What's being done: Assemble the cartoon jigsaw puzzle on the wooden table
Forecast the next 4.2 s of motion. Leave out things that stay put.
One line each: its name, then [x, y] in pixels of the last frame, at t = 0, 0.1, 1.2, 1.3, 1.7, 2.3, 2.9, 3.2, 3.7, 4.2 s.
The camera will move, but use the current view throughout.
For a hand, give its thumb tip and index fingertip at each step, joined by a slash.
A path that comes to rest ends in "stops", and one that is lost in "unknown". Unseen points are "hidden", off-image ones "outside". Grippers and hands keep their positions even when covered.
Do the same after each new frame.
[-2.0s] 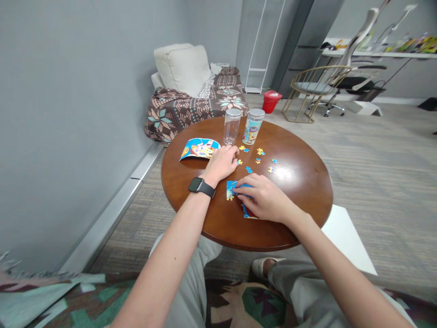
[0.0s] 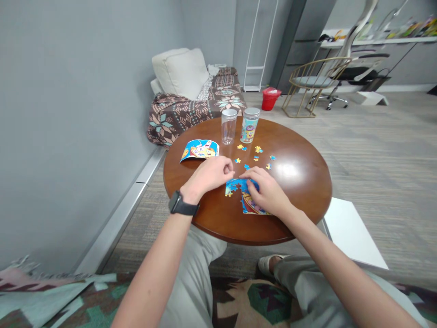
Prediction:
blue puzzle piece: [247, 167] [247, 167] [247, 167] [247, 167] [247, 167] [247, 167] [247, 167] [248, 167] [241, 171] [240, 177]
left hand: [231, 172]/[232, 174] [230, 182]/[229, 185] [228, 189]/[231, 193] [227, 189]/[231, 193] [228, 189]/[230, 193] [228, 189]/[230, 192] [231, 192]/[233, 190] [233, 195]/[235, 189] [233, 194]/[236, 185] [232, 193]/[237, 188]
right hand: [249, 182]/[238, 181] [248, 182]/[238, 181] [238, 189]/[239, 194] [238, 188]/[241, 192] [237, 189]/[237, 191] [237, 192]/[235, 194] [254, 171]/[246, 170] [248, 169]/[249, 170] [245, 173]/[241, 171] [240, 177]/[242, 174]

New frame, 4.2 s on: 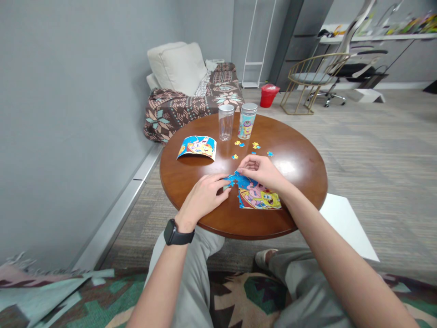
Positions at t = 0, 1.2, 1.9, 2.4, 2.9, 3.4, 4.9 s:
left hand: [228, 189]/[233, 184] [227, 188]/[232, 184] [229, 189]/[234, 184] [233, 192]/[239, 188] [233, 193]/[240, 188] [233, 194]/[238, 187] [231, 187]/[230, 176]
right hand: [237, 172]/[239, 169] [237, 179]/[234, 180] [243, 176]/[234, 179] [245, 176]/[235, 178] [245, 176]/[234, 178] [244, 175]/[235, 177] [254, 164]/[243, 167]

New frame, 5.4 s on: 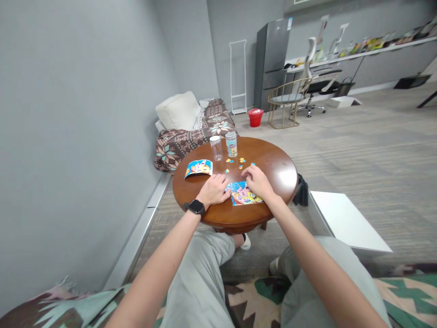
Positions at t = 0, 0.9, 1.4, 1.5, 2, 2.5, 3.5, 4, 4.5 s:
left hand: [231, 189]/[226, 187] [231, 189]/[226, 186] [229, 184]/[228, 177] [230, 185]/[228, 177] [230, 183]/[228, 178] [229, 182]/[228, 178] [225, 172]/[228, 175] [226, 175]/[229, 175] [227, 177]/[227, 174]

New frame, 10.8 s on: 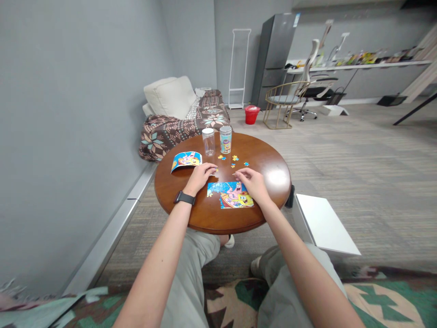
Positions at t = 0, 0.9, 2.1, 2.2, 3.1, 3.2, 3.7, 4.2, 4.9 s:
multicolored puzzle piece: [236, 174] [238, 175] [240, 174] [239, 175] [242, 177] [242, 177] [246, 176] stops
right hand: [236, 174]/[235, 175] [237, 175]/[239, 172] [241, 176]/[240, 171] [241, 176]/[241, 172] [241, 176]/[243, 179] [241, 176]/[243, 178] [252, 178]/[244, 177] [255, 178]/[251, 175] [250, 173]/[247, 170]

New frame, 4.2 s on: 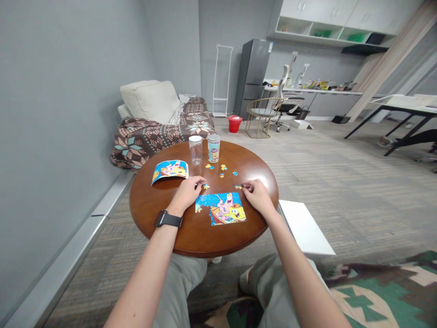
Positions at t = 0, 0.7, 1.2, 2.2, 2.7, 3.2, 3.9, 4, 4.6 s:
yellow puzzle piece: [208, 166] [208, 166] [208, 166] [208, 166] [208, 166] [208, 166] [208, 166] [208, 166] [211, 183]
right hand: [245, 189]/[241, 186] [239, 183]/[236, 180] [221, 174]/[212, 174] [208, 173]/[204, 168] [238, 166]/[230, 159] [234, 172]/[223, 167] [223, 177]/[216, 178] [218, 179]/[213, 178] [213, 184]/[212, 183]

